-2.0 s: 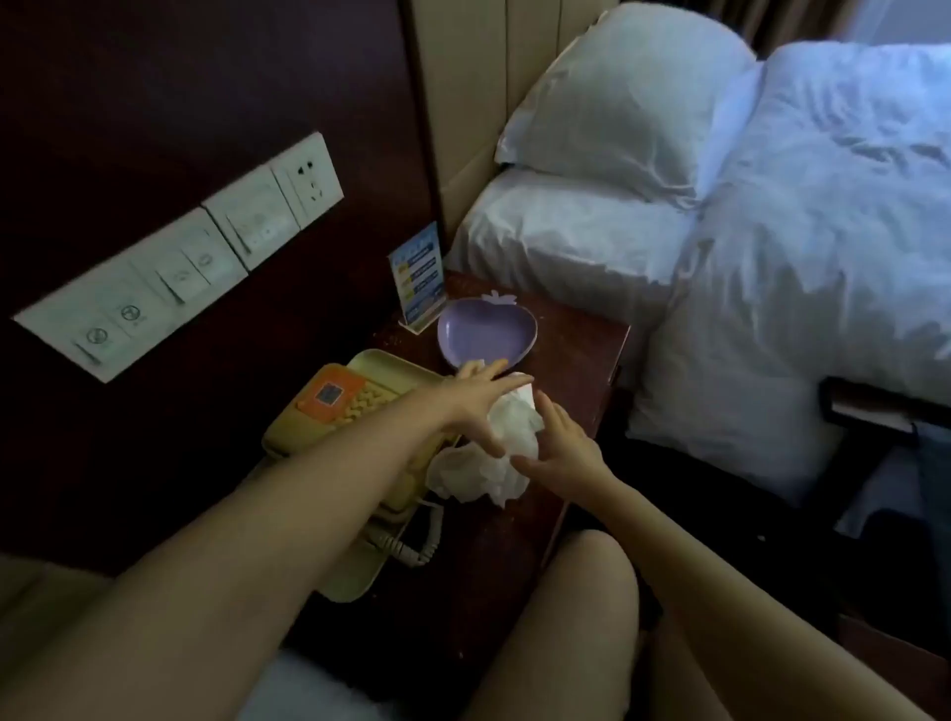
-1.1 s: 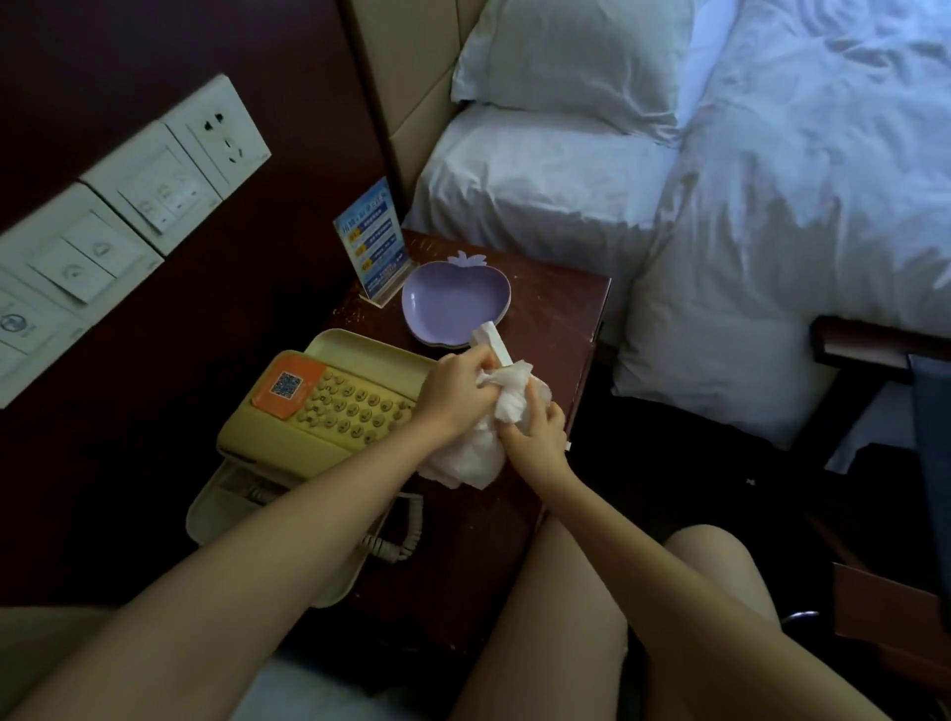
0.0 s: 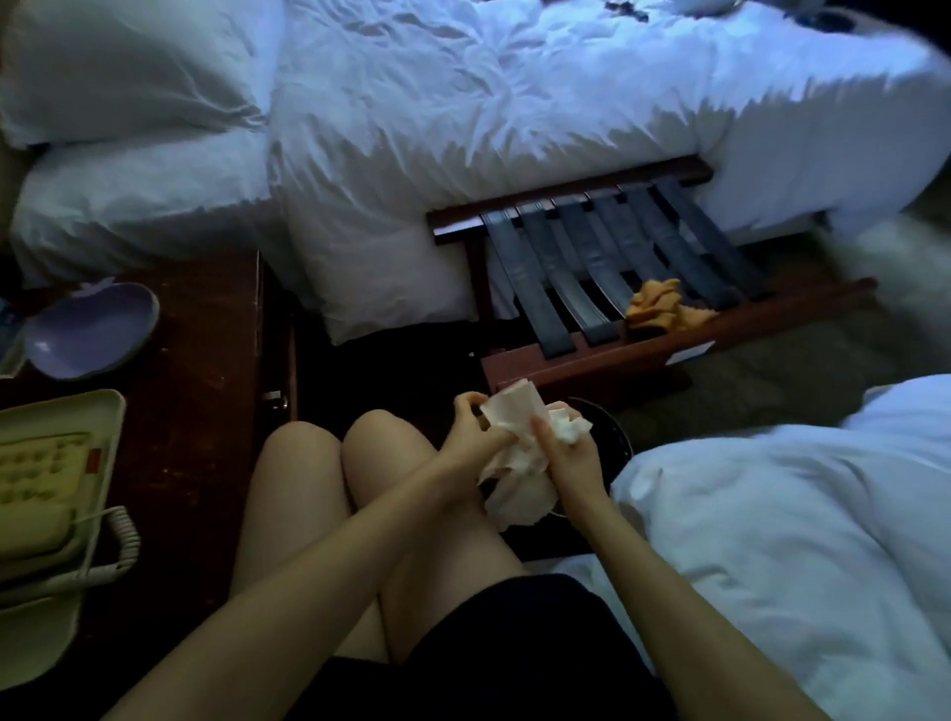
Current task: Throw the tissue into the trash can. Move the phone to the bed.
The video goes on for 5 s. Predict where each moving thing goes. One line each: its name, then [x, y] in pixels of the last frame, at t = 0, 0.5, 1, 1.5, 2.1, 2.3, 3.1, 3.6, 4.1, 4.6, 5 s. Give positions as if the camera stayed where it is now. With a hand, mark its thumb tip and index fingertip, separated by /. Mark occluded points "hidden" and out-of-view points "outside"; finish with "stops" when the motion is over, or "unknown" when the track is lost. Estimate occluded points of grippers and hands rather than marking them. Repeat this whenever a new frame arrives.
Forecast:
crumpled white tissue: [522, 446] [558, 445] [562, 455] hidden hidden hidden hidden hidden hidden hidden hidden
yellow telephone with tray: [30, 498] [30, 498] [30, 498] [30, 498] [30, 498] [30, 498] [30, 498] [31, 531] [30, 531] [15, 543] outside
left hand: [522, 432]/[487, 400] [546, 426]/[562, 433] [529, 433]/[550, 439] [521, 434]/[537, 442] [335, 365]/[359, 368] [261, 376]/[291, 375] outside outside outside outside outside
right hand: [530, 414]/[531, 423] [548, 454]/[563, 429] [565, 473]/[571, 456] [556, 449]/[549, 453] [411, 372]/[406, 383] [333, 373]/[332, 379] [23, 442]/[38, 397] [24, 453]/[52, 393] [11, 469]/[35, 392] outside/[11, 402] outside

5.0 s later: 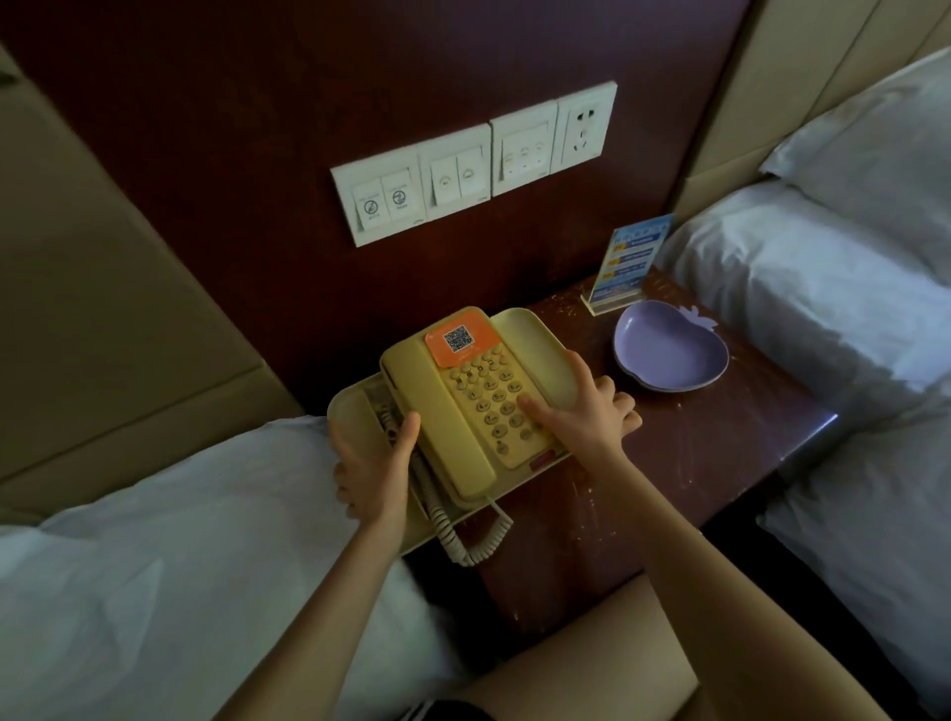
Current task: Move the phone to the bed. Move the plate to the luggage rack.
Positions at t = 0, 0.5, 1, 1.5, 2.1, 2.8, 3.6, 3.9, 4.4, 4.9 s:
yellow telephone with tray: [468, 404] [392, 431] [328, 447] [225, 520] [231, 525] [205, 484] stops
purple apple-shaped plate: [670, 346] [670, 346] [670, 346] [670, 346] [670, 346] [670, 346] [667, 349] [669, 349] [765, 375] [921, 546]
left hand: [407, 411]/[340, 423] [296, 459]/[219, 475] [215, 489]/[110, 496] [74, 577]/outside [53, 564]/outside [314, 441]/[267, 420] [623, 347]/[592, 337] [615, 358]/[611, 360] [697, 394]/[699, 397] [846, 567]/[827, 565]
right hand: [520, 391]/[567, 346] [430, 421]/[479, 367] [351, 452]/[404, 391] [240, 535]/[304, 462] [247, 544]/[318, 476] [432, 431]/[444, 415] [693, 382]/[704, 385] [688, 386]/[701, 385] [761, 429]/[809, 436] [930, 652]/outside

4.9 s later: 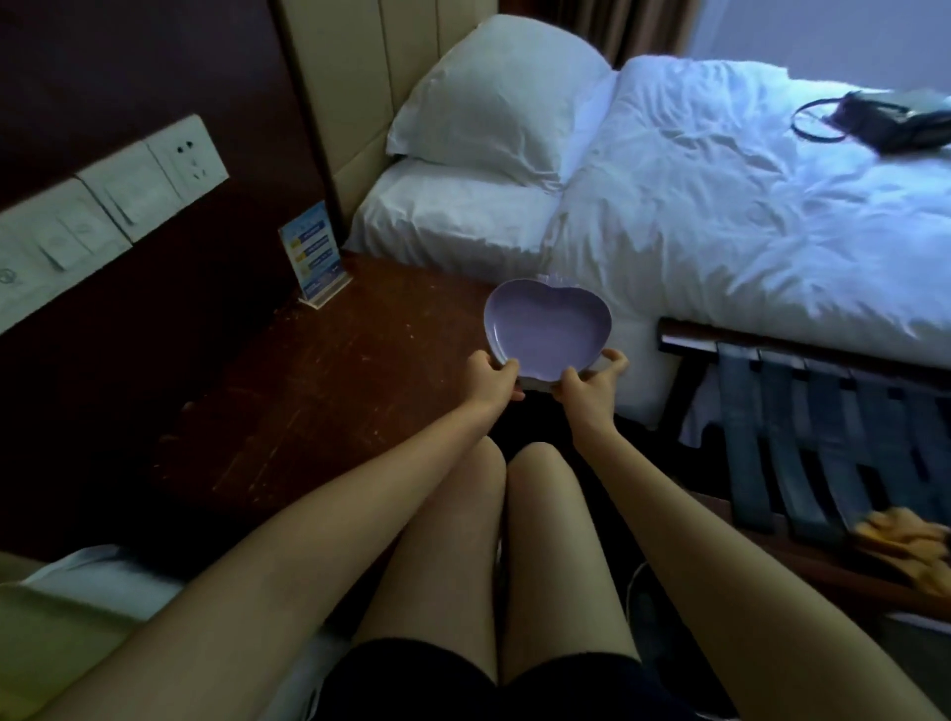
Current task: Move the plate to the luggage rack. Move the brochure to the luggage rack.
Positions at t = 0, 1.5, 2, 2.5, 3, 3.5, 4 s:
purple apple-shaped plate: [547, 327] [815, 464] [820, 460] [821, 441] stops
left hand: [511, 360]/[505, 366] [753, 471]/[760, 473] [771, 470]/[764, 480] [733, 403]/[736, 420] [477, 311]/[482, 327] [317, 274]/[316, 286] [305, 257]/[296, 263]
right hand: [567, 375]/[595, 353] [827, 510]/[851, 503] [812, 495]/[853, 507] [756, 417]/[760, 421] [508, 325]/[509, 329] [368, 275]/[383, 268] [367, 273]/[394, 255]

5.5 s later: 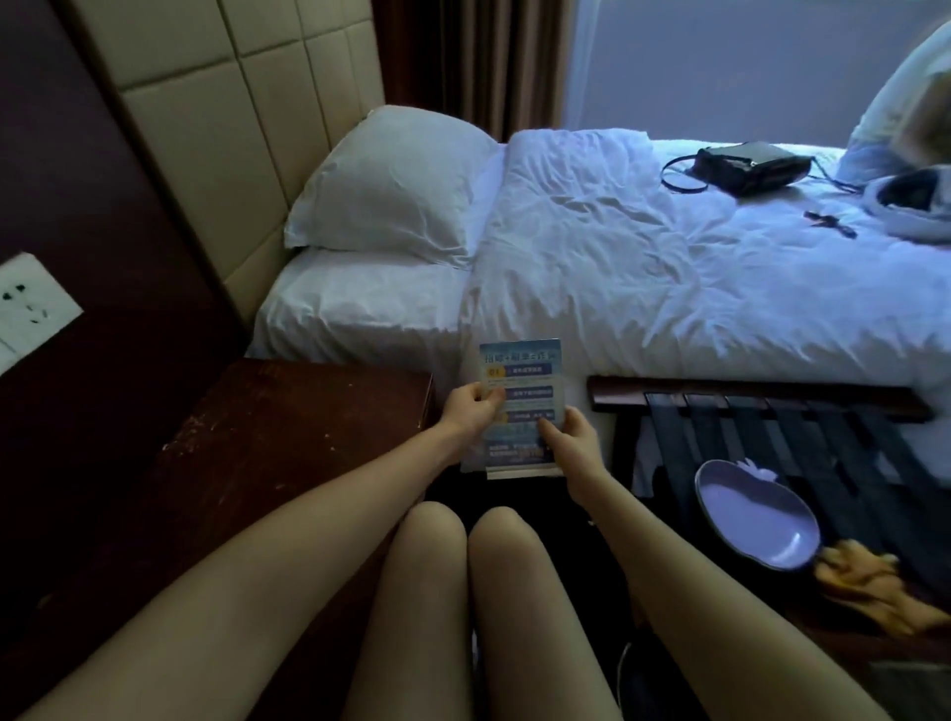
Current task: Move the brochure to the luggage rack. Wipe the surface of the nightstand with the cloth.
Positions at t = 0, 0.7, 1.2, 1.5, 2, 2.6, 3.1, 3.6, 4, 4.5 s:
blue brochure in clear stand: [522, 407] [693, 458] [770, 493] [767, 505] [764, 519] [778, 524] [783, 539] [783, 539] [783, 539] hidden
orange cloth: [877, 586] [877, 586] [877, 586] [877, 586] [877, 586] [868, 588] [875, 543] [711, 456] [433, 465] [180, 672]
left hand: [503, 389]/[501, 397] [683, 488]/[680, 489] [747, 516]/[748, 512] [744, 522]/[747, 517] [743, 513]/[726, 501] [756, 518]/[728, 469] [842, 500]/[805, 446] [721, 391]/[725, 405] [391, 401]/[386, 416] [107, 554]/[119, 528]
right hand: [537, 422]/[540, 416] [720, 477]/[720, 471] [774, 519]/[809, 508] [778, 532]/[796, 526] [794, 546]/[804, 532] [871, 610]/[867, 601] outside/[940, 524] [740, 420]/[750, 417] [452, 463]/[449, 456] [138, 586]/[93, 619]

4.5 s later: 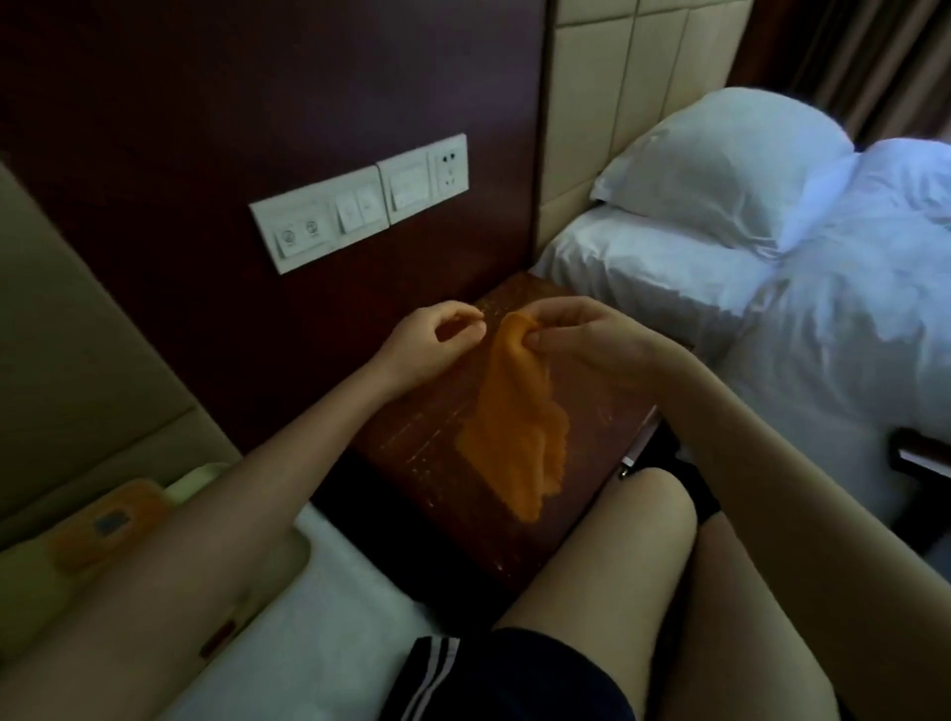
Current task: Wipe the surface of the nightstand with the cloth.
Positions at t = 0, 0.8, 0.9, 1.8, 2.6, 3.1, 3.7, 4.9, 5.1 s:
orange cloth: [514, 416] [430, 473] [403, 485] [459, 546] [516, 586] [528, 590] [524, 577] [479, 519] [483, 550]
left hand: [484, 325]/[485, 317] [426, 397]/[411, 376] [396, 409]/[385, 390] [457, 540]/[465, 521] [507, 592]/[522, 575] [524, 596]/[536, 580] [520, 582]/[532, 569] [477, 525]/[484, 511] [508, 536]/[517, 520]
right hand: [521, 340]/[503, 339] [514, 454]/[499, 432] [519, 490]/[504, 459] [515, 575]/[531, 503] [530, 581]/[549, 518] [531, 583]/[554, 519] [524, 591]/[553, 519] stops

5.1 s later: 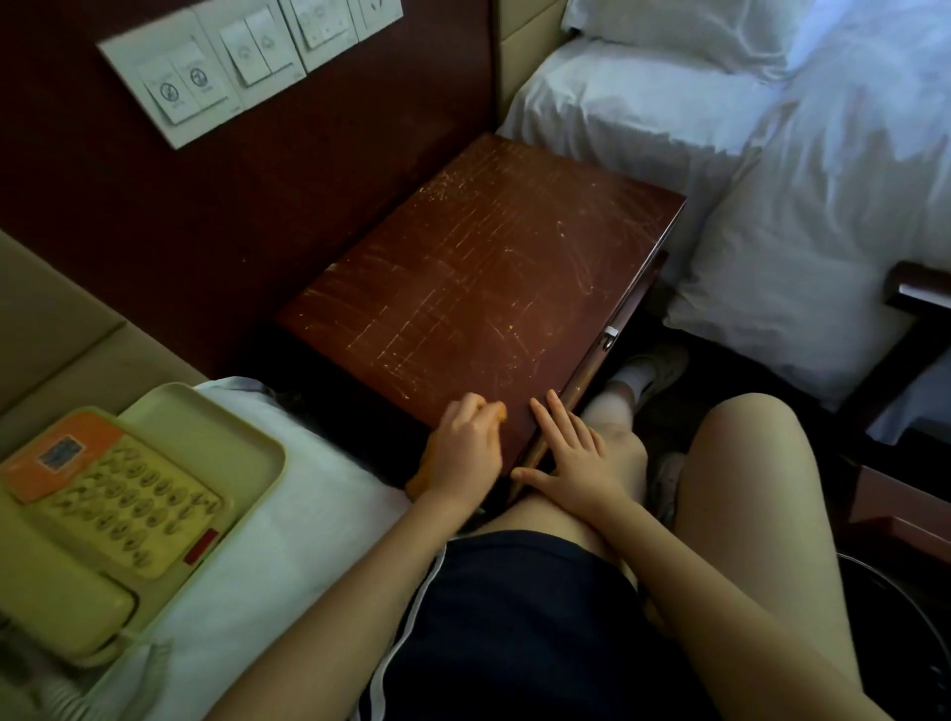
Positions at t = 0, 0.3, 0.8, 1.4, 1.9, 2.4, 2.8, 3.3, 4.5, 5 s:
orange cloth: [468, 434] [487, 459] [455, 454] [479, 448] [442, 447] [443, 445] [461, 446] [464, 445] [466, 450] [473, 462]
left hand: [490, 417]/[499, 401] [495, 427]/[510, 415] [508, 439]/[523, 422] [502, 439]/[515, 426] [508, 429]/[520, 414] [501, 409]/[511, 396] [474, 388]/[482, 377] [466, 388]/[475, 378] [478, 377]/[486, 367] [494, 403]/[506, 392]
right hand: [509, 468]/[537, 395] [509, 469]/[537, 396] [508, 467]/[536, 396] [508, 467]/[536, 396] [510, 467]/[535, 396] [510, 467]/[545, 391] [509, 468]/[550, 392] [509, 467]/[549, 388] [531, 433]/[553, 385] [532, 435]/[554, 386]

